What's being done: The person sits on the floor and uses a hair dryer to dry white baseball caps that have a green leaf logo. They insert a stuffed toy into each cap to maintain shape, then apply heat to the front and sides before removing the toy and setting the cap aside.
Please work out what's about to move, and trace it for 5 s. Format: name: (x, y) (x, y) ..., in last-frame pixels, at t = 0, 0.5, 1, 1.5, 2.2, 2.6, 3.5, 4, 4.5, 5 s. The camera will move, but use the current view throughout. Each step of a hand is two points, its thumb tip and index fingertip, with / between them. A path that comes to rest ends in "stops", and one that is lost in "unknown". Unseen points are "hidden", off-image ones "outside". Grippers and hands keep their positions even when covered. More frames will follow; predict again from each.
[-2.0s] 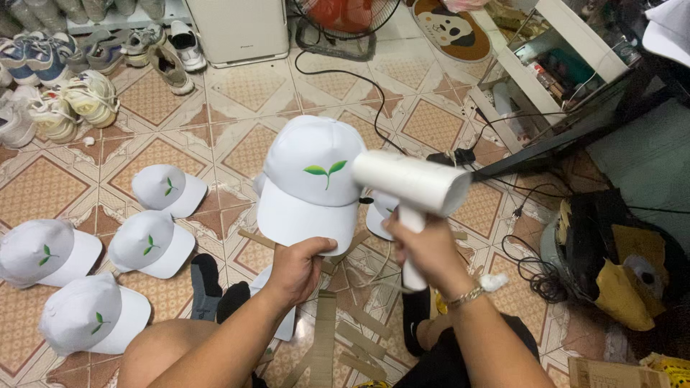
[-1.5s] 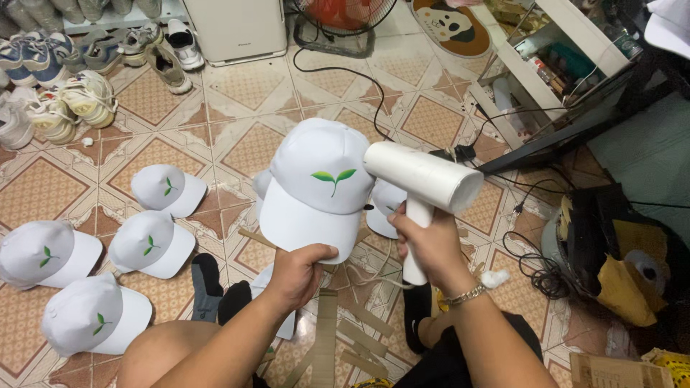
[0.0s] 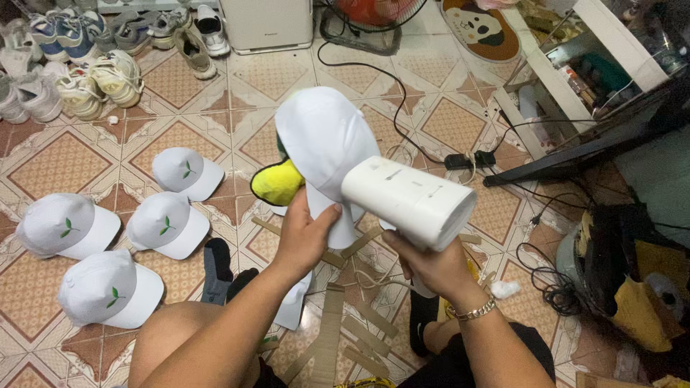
white baseball cap with green leaf logo: (326, 151) (335, 157) (336, 161) (343, 165) (289, 134) (318, 174) (374, 362) outside outside outside
white handheld steamer (hair dryer): (410, 205) (413, 205) (420, 204) (431, 204) (414, 178) (357, 298) hidden hidden hidden hidden
yellow and navy cloth: (276, 183) (285, 189) (288, 190) (293, 188) (233, 157) (310, 229) (462, 372) outside outside outside
watermelon plush toy: (281, 145) (292, 149) (297, 150) (305, 149) hidden hidden hidden hidden outside outside
left hand: (337, 207)/(335, 189) (346, 215)/(344, 197) (347, 217)/(345, 198) (348, 220)/(347, 199) (294, 168)/(293, 148) (279, 206)/(291, 172) outside/(348, 361) outside outside outside
right hand: (390, 240)/(395, 232) (393, 237)/(400, 226) (394, 233)/(402, 230) (404, 228)/(409, 226) (416, 212)/(413, 196) (364, 323)/(368, 306) outside/(428, 349) outside outside outside

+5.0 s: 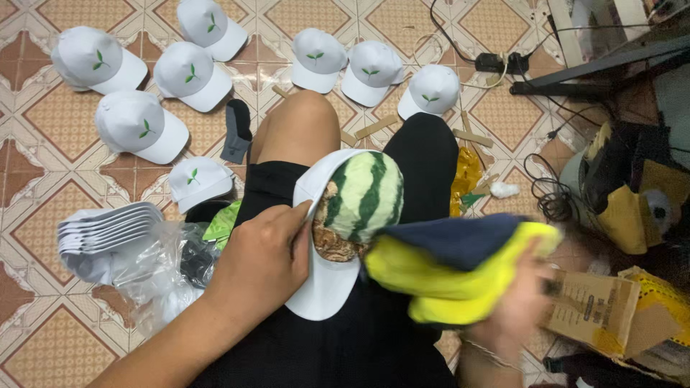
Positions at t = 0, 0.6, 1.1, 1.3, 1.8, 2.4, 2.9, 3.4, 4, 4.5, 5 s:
white baseball cap with green leaf logo: (320, 248) (316, 231) (312, 202) (300, 198) (301, 201) (306, 216) (355, 243) (348, 270) (340, 253) (330, 254) (354, 225)
yellow and navy cloth: (458, 267) (377, 216) (391, 204) (383, 192) (368, 183) (371, 181) (389, 177) (382, 197) hidden hidden hidden
watermelon plush toy: (358, 203) (325, 253) hidden hidden hidden hidden hidden hidden hidden hidden hidden
left hand: (307, 227)/(311, 203) (318, 246)/(325, 213) (313, 271)/(329, 225) (311, 275)/(318, 223) (310, 283)/(317, 213) (337, 306)/(335, 234) (297, 147)/(323, 139) (295, 212)/(347, 200) (356, 187)/(358, 193) (382, 203)/(340, 194) (336, 116)/(348, 120)
right hand: (544, 240)/(518, 239) (366, 244)/(363, 211) (321, 233)/(332, 205) (321, 227)/(327, 200) (337, 233)/(333, 198) (331, 242)/(322, 214) (355, 209)/(331, 199) (365, 207)/(326, 212) (381, 223)/(347, 224) (360, 203)/(334, 207) (370, 218)/(349, 218)

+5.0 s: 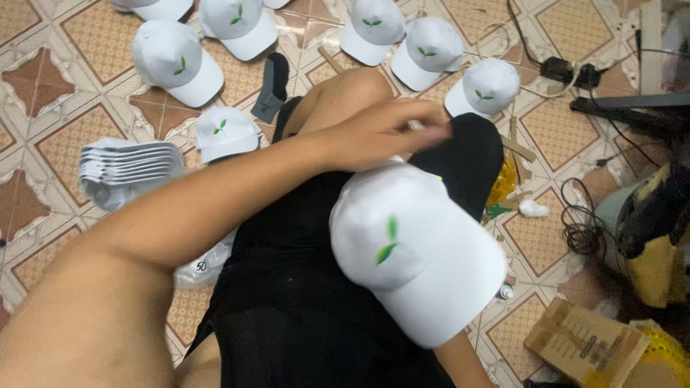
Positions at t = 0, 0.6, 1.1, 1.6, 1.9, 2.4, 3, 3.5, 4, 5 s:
white baseball cap with green leaf logo: (410, 248) (445, 280) (418, 264) (447, 221) (460, 219) (404, 225) (420, 241) (390, 226) (387, 222) (391, 202)
yellow and navy cloth: hidden hidden hidden (428, 283) (417, 299) (436, 260) hidden hidden hidden (429, 239)
watermelon plush toy: hidden hidden hidden (400, 252) (397, 253) hidden hidden hidden hidden (371, 258)
left hand: (439, 137)/(444, 139) (393, 344)/(414, 207) (431, 320)/(409, 219) (372, 261)/(380, 236) (380, 219)/(367, 207) (376, 294)/(360, 290) (417, 330)/(374, 321) (386, 286)/(375, 281) (396, 296)/(377, 292) (354, 260)/(354, 256)
right hand: (431, 247)/(404, 237) (445, 311)/(430, 293) (397, 281)/(393, 269) (453, 277)/(452, 284) (403, 275)/(429, 243) (387, 299)/(381, 279) (411, 281)/(419, 269) (387, 284)/(396, 278) (372, 297)/(374, 275) (364, 265)/(355, 255)

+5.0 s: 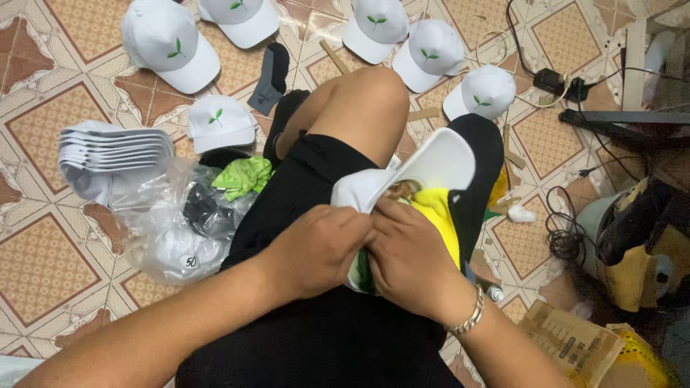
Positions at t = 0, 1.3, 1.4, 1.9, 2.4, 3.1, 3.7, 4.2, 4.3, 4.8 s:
white baseball cap with green leaf logo: (399, 185) (359, 284) (364, 279) (392, 275) (421, 192) outside outside outside outside outside
white handheld steamer (hair dryer): hidden (393, 165) (393, 165) (393, 165) (393, 165) (393, 165) (383, 166) (551, 46) (608, 26) (521, 31)
yellow and navy cloth: (437, 224) (465, 293) (477, 301) hidden hidden (479, 57) outside (436, 20) (447, 25) (465, 51)
left hand: (360, 244)/(361, 240) (328, 261)/(285, 180) (339, 245)/(329, 173) (387, 243)/(397, 173) (394, 189)/(356, 154) outside outside outside outside outside
right hand: (369, 250)/(361, 239) (384, 299)/(421, 252) (401, 295)/(426, 261) (405, 282)/(483, 223) (462, 203)/(500, 182) (484, 70)/(544, 29) (359, 186)/(366, 187) (511, 80)/(509, 77) (552, 65)/(551, 59) (481, 71)/(491, 70)

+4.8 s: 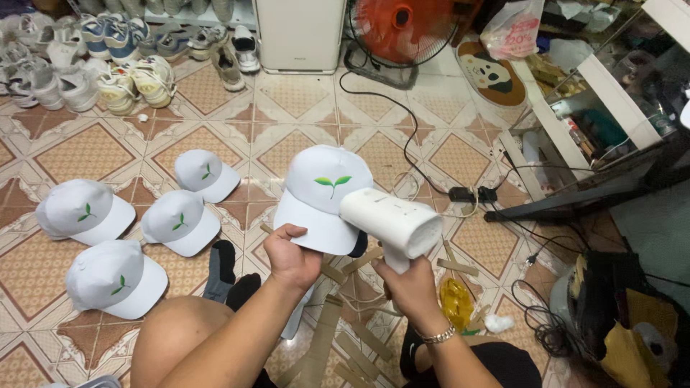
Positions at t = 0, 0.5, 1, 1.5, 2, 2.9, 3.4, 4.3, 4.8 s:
white baseball cap with green leaf logo: (321, 197) (318, 204) (320, 206) (311, 208) (309, 208) (315, 216) (325, 219) (324, 221) (317, 218)
white handheld steamer (hair dryer): (390, 224) (380, 224) (385, 226) (389, 229) (390, 232) (399, 234) (423, 230) (427, 228) (420, 228)
yellow and navy cloth: (359, 244) (357, 251) (357, 250) (350, 249) hidden hidden (354, 264) (348, 266) (345, 263)
left hand: (299, 228)/(311, 203) (294, 238)/(305, 203) (298, 242)/(307, 203) (286, 244)/(299, 213) (284, 248)/(301, 219) (285, 251)/(306, 219) (287, 251)/(310, 220) (284, 252)/(309, 221) (281, 251)/(303, 219)
right hand: (376, 260)/(385, 251) (368, 262)/(377, 248) (373, 265)/(384, 250) (372, 265)/(381, 251) (371, 267)/(383, 254) (386, 278)/(393, 269) (411, 273)/(419, 253) (415, 273)/(417, 258) (407, 271)/(410, 256)

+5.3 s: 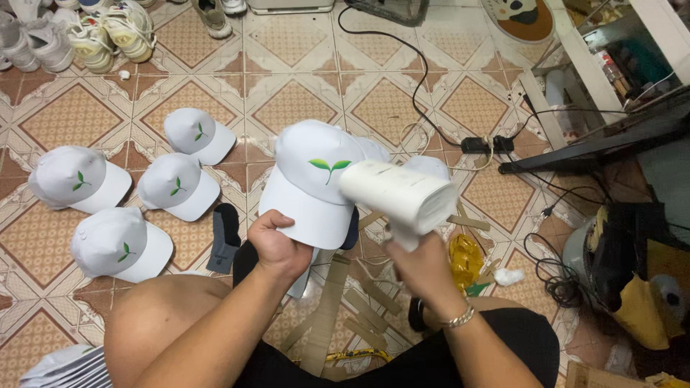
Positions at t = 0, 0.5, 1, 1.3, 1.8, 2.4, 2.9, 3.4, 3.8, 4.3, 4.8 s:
white baseball cap with green leaf logo: (310, 181) (306, 181) (308, 179) (309, 182) (305, 188) (304, 179) (309, 166) (303, 185) (203, 175) (43, 188) outside
white handheld steamer (hair dryer): (398, 198) (380, 209) (444, 194) (432, 197) (422, 194) (433, 211) (422, 215) (421, 194) (394, 154) (396, 136) (373, 146)
yellow and navy cloth: (351, 228) (347, 234) (339, 231) (347, 233) (342, 237) (326, 237) (325, 232) (325, 248) (274, 225) (223, 260) (261, 254)
left hand: (285, 219)/(301, 185) (290, 219)/(302, 183) (281, 212)/(298, 180) (278, 215)/(291, 180) (282, 211)/(289, 186) (293, 199)/(296, 178) (299, 192)/(308, 174) (292, 196)/(304, 179) (171, 214)/(181, 178) outside outside
right hand: (387, 243)/(394, 232) (375, 252)/(384, 249) (429, 248)/(424, 234) (400, 239)/(413, 225) (397, 236)/(420, 213) (423, 253)/(415, 248) (426, 260)/(412, 258) (410, 249)/(397, 244) (358, 260)/(348, 236) (335, 273)/(321, 191) (323, 248)/(336, 212)

